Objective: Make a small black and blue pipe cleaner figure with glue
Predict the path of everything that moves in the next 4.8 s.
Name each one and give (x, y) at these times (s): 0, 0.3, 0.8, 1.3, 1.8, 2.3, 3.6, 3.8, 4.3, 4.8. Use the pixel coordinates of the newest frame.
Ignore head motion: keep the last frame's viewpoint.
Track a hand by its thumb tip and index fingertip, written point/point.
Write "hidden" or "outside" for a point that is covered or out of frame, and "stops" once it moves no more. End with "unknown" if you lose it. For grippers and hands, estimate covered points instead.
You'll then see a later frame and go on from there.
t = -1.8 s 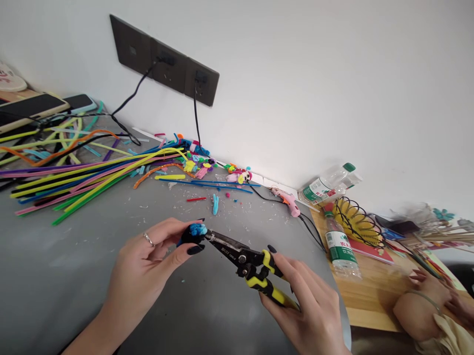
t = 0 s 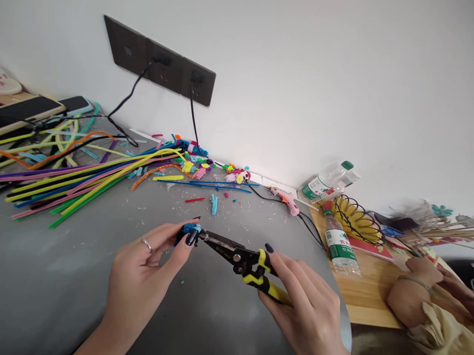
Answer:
black and blue pipe cleaner figure: (190, 233) (189, 233) (191, 232) (194, 234) (197, 236) (197, 235) (198, 235) (199, 235) stops
right hand: (267, 279)/(265, 256) (268, 279)/(266, 256) (266, 279)/(264, 256) (266, 294)/(259, 254) (254, 307)/(255, 256) (253, 306)/(253, 255) (253, 308)/(250, 256) stops

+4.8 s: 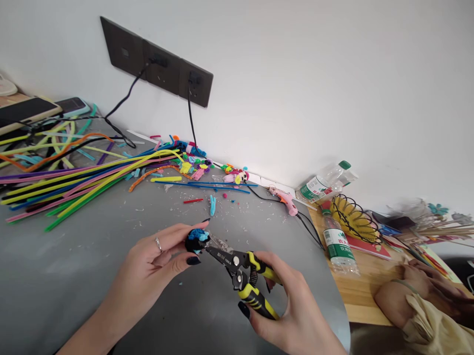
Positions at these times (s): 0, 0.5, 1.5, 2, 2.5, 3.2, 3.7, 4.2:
left hand: (204, 247)/(206, 226) (202, 246)/(207, 228) (188, 252)/(207, 230) (191, 253)/(208, 229) (195, 254)/(210, 232) stops
right hand: (255, 308)/(248, 259) (258, 306)/(246, 262) (262, 309)/(253, 262) (264, 308)/(251, 263) (263, 311)/(250, 264) stops

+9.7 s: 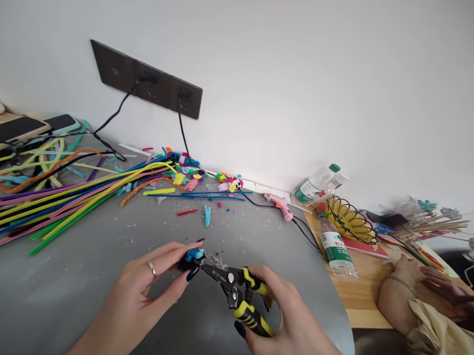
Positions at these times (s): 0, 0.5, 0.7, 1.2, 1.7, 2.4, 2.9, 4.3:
black and yellow pliers: (239, 289) (239, 290) (239, 291) (237, 290) (235, 289) (240, 292) (242, 291) (231, 212)
left hand: (186, 268)/(204, 248) (185, 270)/(202, 249) (186, 269)/(203, 248) (185, 269)/(200, 249) (183, 268)/(198, 248) (190, 271)/(206, 252) (191, 270)/(206, 251) (187, 261)/(189, 245)
right hand: (254, 327)/(239, 288) (253, 330)/(239, 289) (253, 329)/(239, 288) (250, 330)/(235, 289) (250, 329)/(235, 290) (252, 335)/(238, 292) (253, 332)/(239, 292) (235, 227)/(235, 206)

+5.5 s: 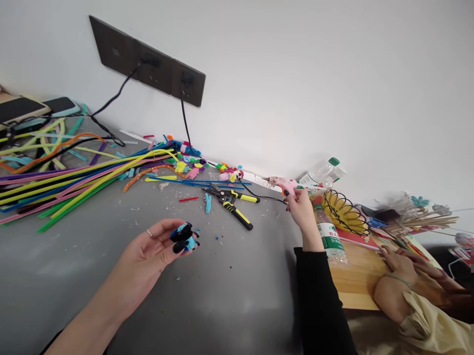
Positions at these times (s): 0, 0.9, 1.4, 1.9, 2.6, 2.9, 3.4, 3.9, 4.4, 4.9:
black and blue pipe cleaner figure: (184, 237) (187, 238) (186, 242) (183, 245) (183, 244) (184, 245) (183, 247) (184, 246) (180, 247) (187, 250)
pink hot glue gun: (289, 187) (242, 221) (239, 225) (239, 228) (243, 229) (244, 231) (250, 231) (252, 227) (286, 191) (281, 201)
left hand: (187, 237)/(184, 224) (193, 241)/(183, 226) (194, 250)/(183, 231) (192, 255)/(180, 234) (196, 253)/(179, 235) (192, 253)/(181, 235) (192, 252)/(180, 234) (192, 250)/(179, 236) (187, 249)/(178, 235) (191, 252)/(182, 237)
right hand: (281, 191)/(284, 191) (249, 236)/(258, 239) (252, 239)/(259, 242) (255, 240)/(259, 238) (258, 239)/(262, 238) (260, 240)/(263, 241) (261, 241)/(264, 231) (263, 237)/(266, 232) (284, 200)/(289, 203) (265, 216)/(265, 208)

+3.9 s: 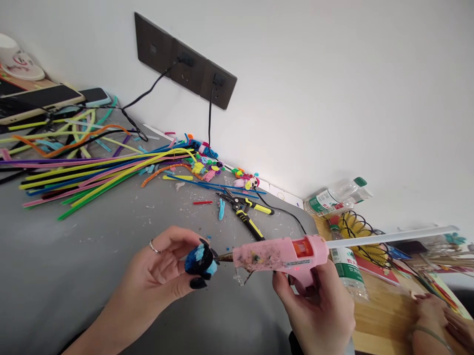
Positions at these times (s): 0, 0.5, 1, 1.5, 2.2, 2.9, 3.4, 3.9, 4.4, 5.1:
black and blue pipe cleaner figure: (201, 261) (197, 262) (203, 265) (205, 273) (210, 274) (212, 265) (220, 264) (218, 261) (221, 258) (220, 257)
pink hot glue gun: (284, 256) (306, 209) (308, 224) stops
left hand: (209, 268)/(196, 248) (206, 267)/(194, 247) (210, 271)/(197, 248) (209, 283)/(203, 260) (213, 281)/(204, 261) (205, 274)/(203, 252) (202, 268)/(203, 246) (206, 273)/(193, 268) (200, 270)/(203, 275) (195, 268)/(190, 273)
right hand: (285, 262)/(289, 257) (301, 217)/(305, 220) (283, 234)/(283, 225) (230, 288)/(226, 276) (220, 293)/(224, 284) (226, 279)/(227, 275) (235, 272)/(235, 271) (231, 272)/(232, 270) (235, 269)/(233, 272) (235, 269)/(234, 273)

